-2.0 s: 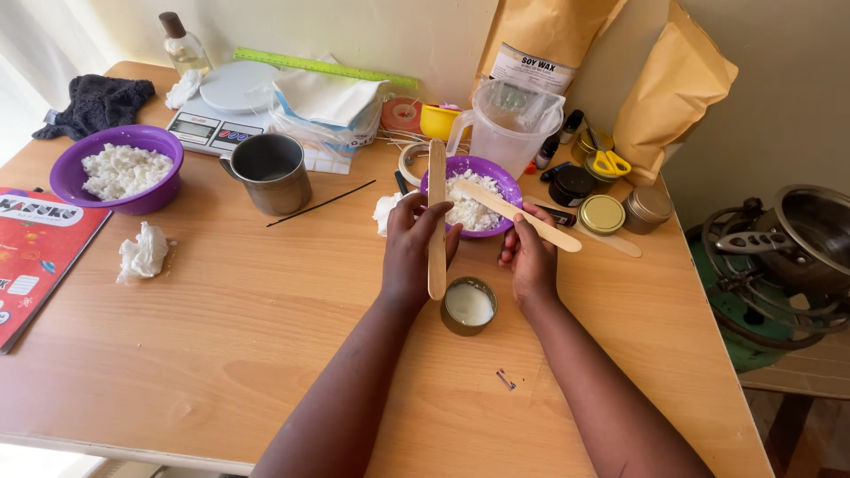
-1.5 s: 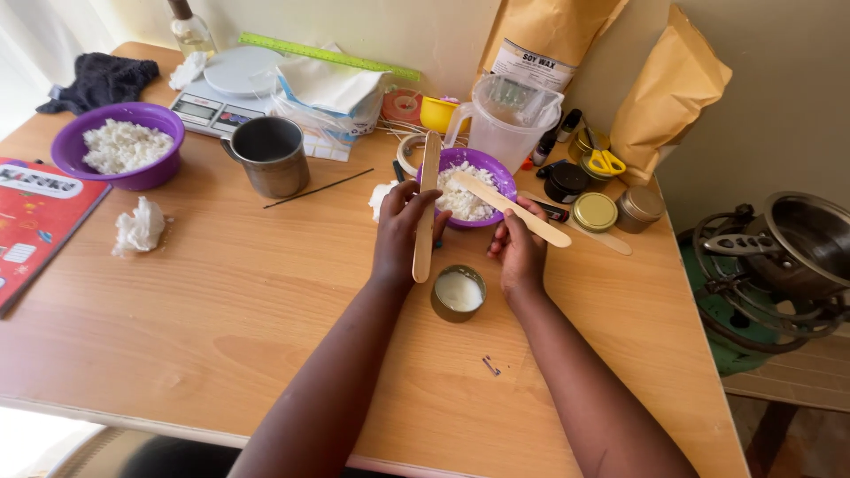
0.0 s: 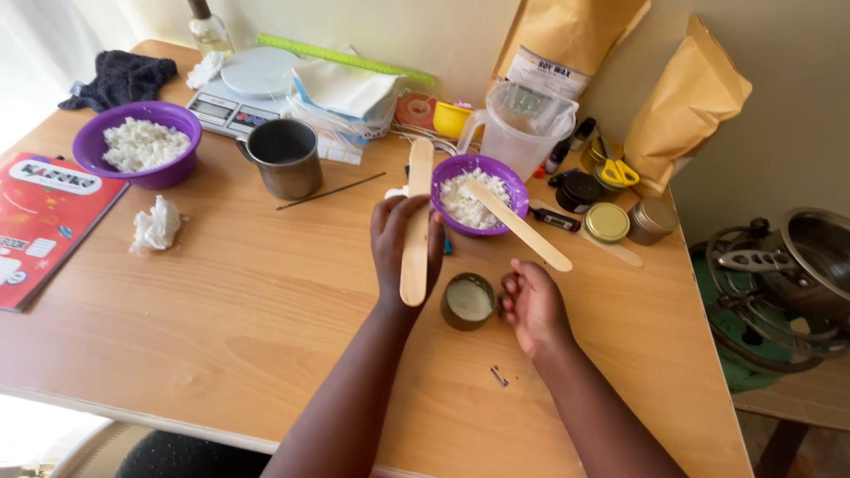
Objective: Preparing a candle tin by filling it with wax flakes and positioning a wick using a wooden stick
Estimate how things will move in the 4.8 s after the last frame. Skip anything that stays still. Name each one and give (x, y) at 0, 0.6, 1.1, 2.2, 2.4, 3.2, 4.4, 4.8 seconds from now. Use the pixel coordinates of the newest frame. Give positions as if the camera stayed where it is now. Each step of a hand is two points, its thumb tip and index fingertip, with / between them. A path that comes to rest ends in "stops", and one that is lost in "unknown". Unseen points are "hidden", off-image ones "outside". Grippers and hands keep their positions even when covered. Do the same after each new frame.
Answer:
wide wooden craft stick: (417, 222) (449, 283) (508, 311) (544, 307) (543, 305) (518, 292) (527, 295) (514, 297)
small open metal candle tin with wax: (469, 301) (469, 301) (469, 301) (457, 298) (455, 297) (458, 302) (449, 296) (447, 296)
left hand: (439, 212)/(426, 199) (474, 273)/(454, 261) (501, 348)/(485, 269) (448, 326)/(474, 269) (454, 319)/(475, 267) (461, 315)/(480, 277) (461, 312)/(474, 278) (456, 314)/(470, 278)
right hand: (514, 260)/(515, 276) (481, 299)/(496, 284) (512, 303)/(511, 289) (533, 304)/(512, 296) (535, 304)/(515, 296) (506, 291)/(484, 296) (513, 288)/(491, 290) (495, 292)/(476, 294)

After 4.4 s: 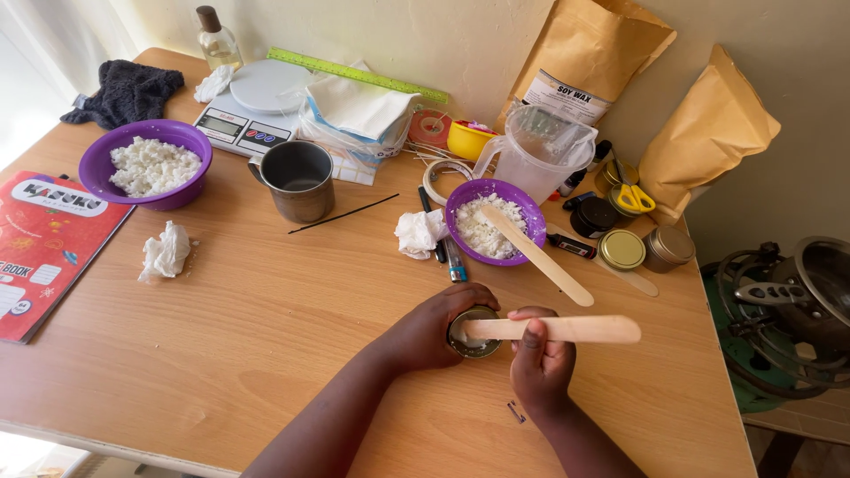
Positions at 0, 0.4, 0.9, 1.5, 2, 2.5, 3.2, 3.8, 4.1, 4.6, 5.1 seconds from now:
wide wooden craft stick: (551, 329) (538, 331) (535, 322) (541, 326) (541, 326) (543, 319) (541, 342) (533, 318) (545, 339) (541, 331) (535, 321)
right hand: (537, 323)/(513, 322) (519, 326)/(498, 325) (517, 314)/(495, 318) (524, 319)/(503, 319) (524, 318)/(504, 319) (529, 312)/(507, 312) (522, 332)/(502, 324) (518, 313)/(495, 316) (528, 335)/(505, 321) (520, 325)/(500, 321) (516, 317)/(493, 318)

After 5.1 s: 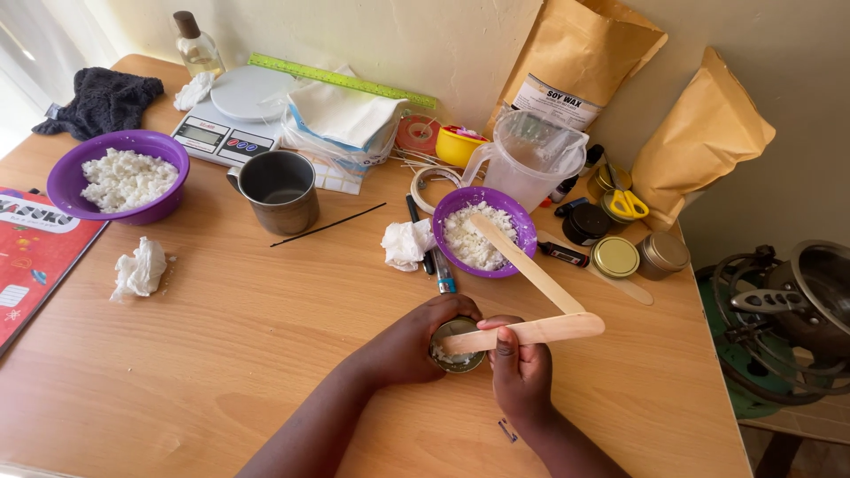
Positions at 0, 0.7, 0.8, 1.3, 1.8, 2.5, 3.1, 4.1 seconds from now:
wide wooden craft stick: (523, 333) (522, 330) (520, 326) (532, 351) (518, 336) (524, 353) (544, 354) (531, 343)
left hand: (465, 360)/(481, 326) (463, 360)/(481, 322) (462, 361)/(480, 324) (461, 360)/(481, 327) (473, 360)/(485, 332) (451, 359)/(474, 323) (460, 402)/(475, 324) (451, 377)/(456, 298)
right hand: (503, 330)/(480, 330) (501, 326)/(477, 328) (499, 326)/(473, 330) (514, 345)/(491, 337) (498, 333)/(481, 337) (506, 345)/(484, 334) (551, 349)/(546, 312) (515, 329)/(510, 287)

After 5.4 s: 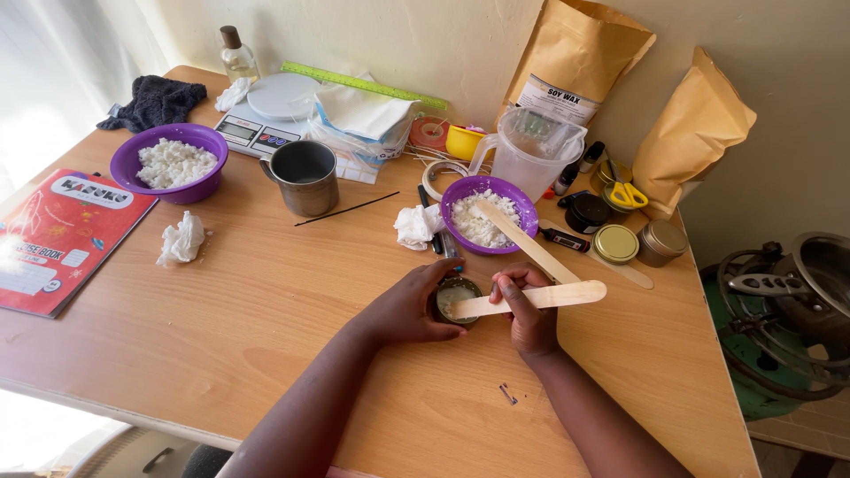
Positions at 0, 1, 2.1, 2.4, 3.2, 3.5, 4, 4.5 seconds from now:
wide wooden craft stick: (527, 299) (528, 296) (535, 276) (514, 268) (505, 273) (514, 272) (525, 283) (514, 277)
left hand: (463, 339)/(461, 261) (463, 339)/(462, 262) (450, 321)/(479, 266) (451, 318)/(480, 270) (457, 317)/(486, 283) (452, 319)/(485, 280) (451, 321)/(484, 279) (445, 323)/(481, 279)
right hand: (502, 278)/(497, 278) (500, 276)/(495, 277) (554, 240)/(552, 223) (545, 253)/(527, 228) (527, 245)/(496, 286) (548, 236)/(510, 279) (579, 252)/(528, 283) (528, 241)/(509, 281)

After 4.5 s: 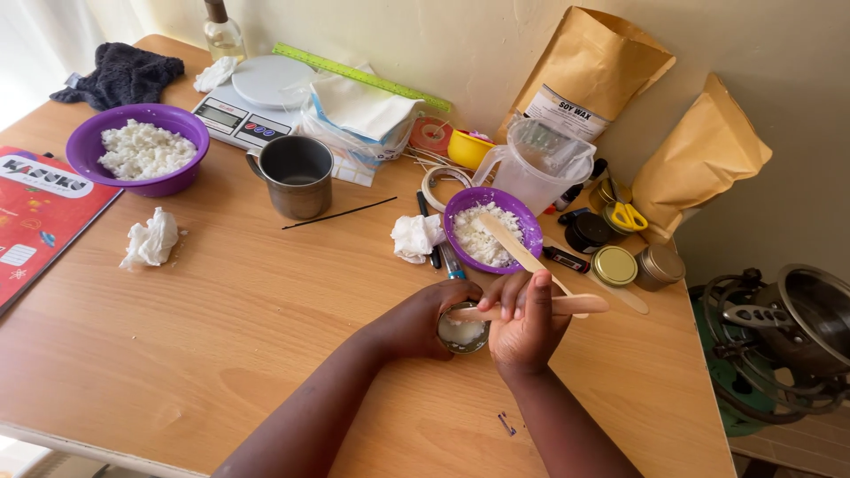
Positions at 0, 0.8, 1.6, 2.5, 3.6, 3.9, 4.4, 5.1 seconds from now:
wide wooden craft stick: (527, 308) (480, 317) (511, 301) (461, 317) (523, 302) (507, 284) (515, 287) (499, 312)
small open metal candle tin with wax: (462, 327) (456, 338) (462, 333) hidden (471, 333) (473, 336) (478, 343) (475, 350)
left hand: (445, 347)/(486, 303) (453, 358)/(472, 335) (456, 355)/(478, 329) (452, 353)/(471, 333) (469, 364)/(478, 318) (467, 368)/(475, 320) (463, 371)/(476, 323) (461, 371)/(482, 329)
right hand: (546, 272)/(520, 311) (435, 287)/(460, 338) (489, 265)/(496, 311) (423, 292)/(448, 330) (498, 265)/(498, 316) (480, 251)/(483, 301) (501, 235)/(499, 279) (471, 277)/(476, 330)

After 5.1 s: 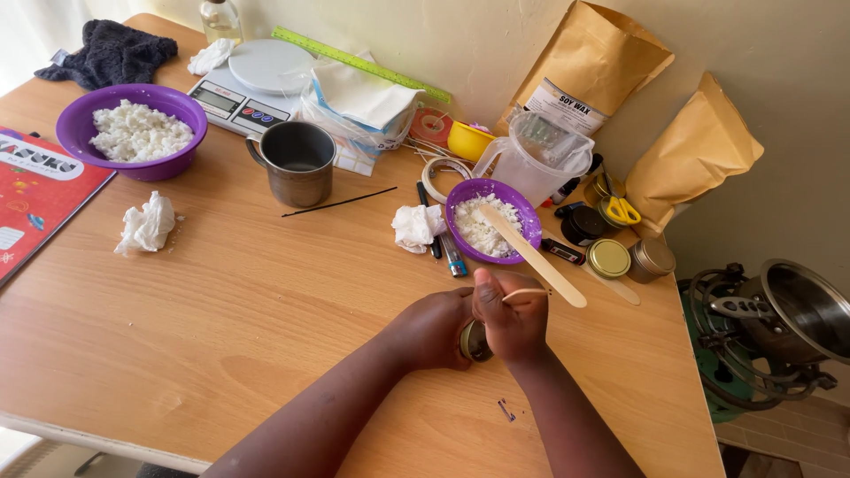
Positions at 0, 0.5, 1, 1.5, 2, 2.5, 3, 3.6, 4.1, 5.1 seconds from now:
wide wooden craft stick: (506, 301) (530, 284) (549, 318) (559, 341) (559, 312) (525, 285) (547, 300) (553, 321) (551, 306) (545, 319)
left hand: (465, 360)/(486, 319) (466, 360)/(487, 315) (468, 353)/(489, 303) (476, 355)/(493, 300) (469, 369)/(494, 313) (459, 376)/(480, 340) (459, 376)/(486, 330) (464, 372)/(494, 319) stops
right hand: (479, 267)/(483, 319) (519, 240)/(519, 284) (569, 276)/(548, 309) (584, 305)/(539, 341) (577, 272)/(548, 317) (511, 259)/(521, 302) (541, 263)/(524, 312) (565, 277)/(537, 322) (550, 266)/(537, 312) (552, 273)/(518, 315)

